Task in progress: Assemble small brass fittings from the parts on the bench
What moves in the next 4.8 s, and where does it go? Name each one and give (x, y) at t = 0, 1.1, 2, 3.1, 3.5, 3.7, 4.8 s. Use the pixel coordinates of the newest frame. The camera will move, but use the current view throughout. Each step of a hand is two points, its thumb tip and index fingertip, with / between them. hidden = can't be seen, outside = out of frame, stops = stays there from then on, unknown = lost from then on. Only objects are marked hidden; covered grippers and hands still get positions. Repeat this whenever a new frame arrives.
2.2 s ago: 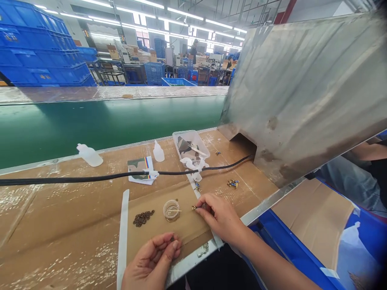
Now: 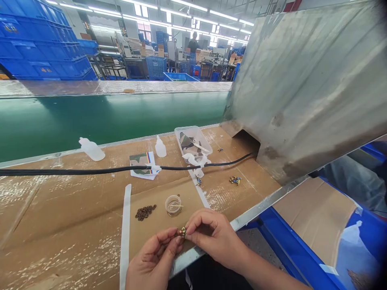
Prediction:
small brass fitting with blue stem: (183, 232) (184, 234) (187, 232) (189, 230) (189, 226) (189, 227) (184, 236)
right hand: (186, 233)/(188, 237) (188, 235)/(189, 242) (194, 235)/(192, 244) (199, 234)/(195, 237) (194, 234)/(193, 233) (194, 230)/(194, 233) (191, 239)/(187, 235)

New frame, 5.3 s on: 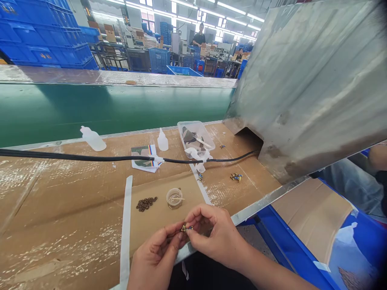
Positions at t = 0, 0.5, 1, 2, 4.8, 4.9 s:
left hand: (185, 235)/(186, 225) (181, 239)/(182, 224) (179, 241)/(180, 222) (179, 244)/(179, 222) unknown
right hand: (191, 233)/(186, 228) (192, 234)/(185, 229) (193, 235)/(186, 233) (190, 234)/(187, 238) (193, 235)/(188, 240) (192, 232)/(189, 236)

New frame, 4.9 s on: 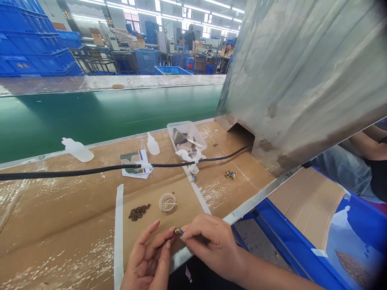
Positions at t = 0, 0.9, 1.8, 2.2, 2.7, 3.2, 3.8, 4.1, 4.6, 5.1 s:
small brass fitting with blue stem: (178, 231) (177, 232) (176, 227) (176, 228) (176, 228) (176, 228) (176, 227) (179, 223) (223, 176) hidden
right hand: (185, 238)/(183, 244) (184, 237)/(182, 239) (181, 226)/(185, 229) (179, 225)/(184, 229) (179, 227)/(184, 232) (177, 228)/(185, 227) (178, 225)/(185, 225) (185, 219)/(190, 220) (225, 177)/(225, 178) (210, 193)/(209, 194)

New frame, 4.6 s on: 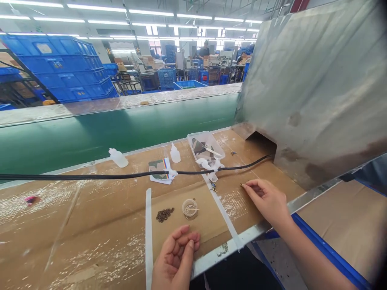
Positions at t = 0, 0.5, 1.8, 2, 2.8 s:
left hand: (195, 239)/(189, 229) (155, 224)/(154, 222) (189, 232)/(185, 231) (189, 233)/(186, 231) (190, 232)/(186, 227)
right hand: (245, 186)/(246, 187) (231, 201)/(229, 202) (206, 215)/(203, 211) (200, 210)/(197, 210) (200, 208)/(198, 211)

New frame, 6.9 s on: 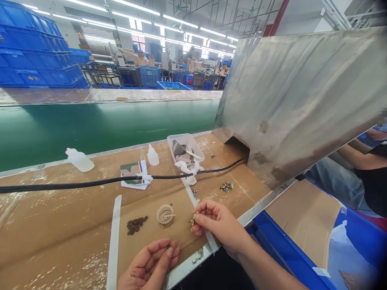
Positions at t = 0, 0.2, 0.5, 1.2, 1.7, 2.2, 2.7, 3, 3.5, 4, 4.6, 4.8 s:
small brass fitting with blue stem: (192, 222) (182, 236) (178, 243) (177, 242) (177, 241) (175, 245) (174, 245) (175, 245) (175, 248) stops
right hand: (193, 216)/(195, 215) (184, 230)/(189, 230) (179, 248)/(184, 241) (183, 242)/(180, 247) (180, 244)/(180, 238) (178, 250)/(180, 243) (178, 249)/(178, 246) (181, 249)/(179, 251) (182, 253)/(181, 268) stops

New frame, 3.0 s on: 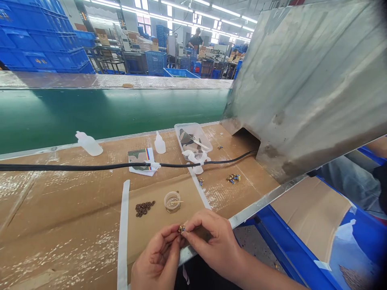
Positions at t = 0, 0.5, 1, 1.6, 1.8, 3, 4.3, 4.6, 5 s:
left hand: (185, 238)/(180, 227) (183, 242)/(178, 228) (181, 243)/(179, 227) (180, 245)/(179, 225) (182, 245)/(180, 226) (182, 235)/(171, 222) (179, 234)/(170, 222) stops
right hand: (188, 232)/(186, 235) (189, 237)/(188, 250) (189, 236)/(187, 249) (189, 236)/(189, 248) (190, 237)/(188, 248) (194, 240)/(187, 254) (189, 231)/(188, 231) (187, 230)/(189, 226) (190, 226)/(192, 224)

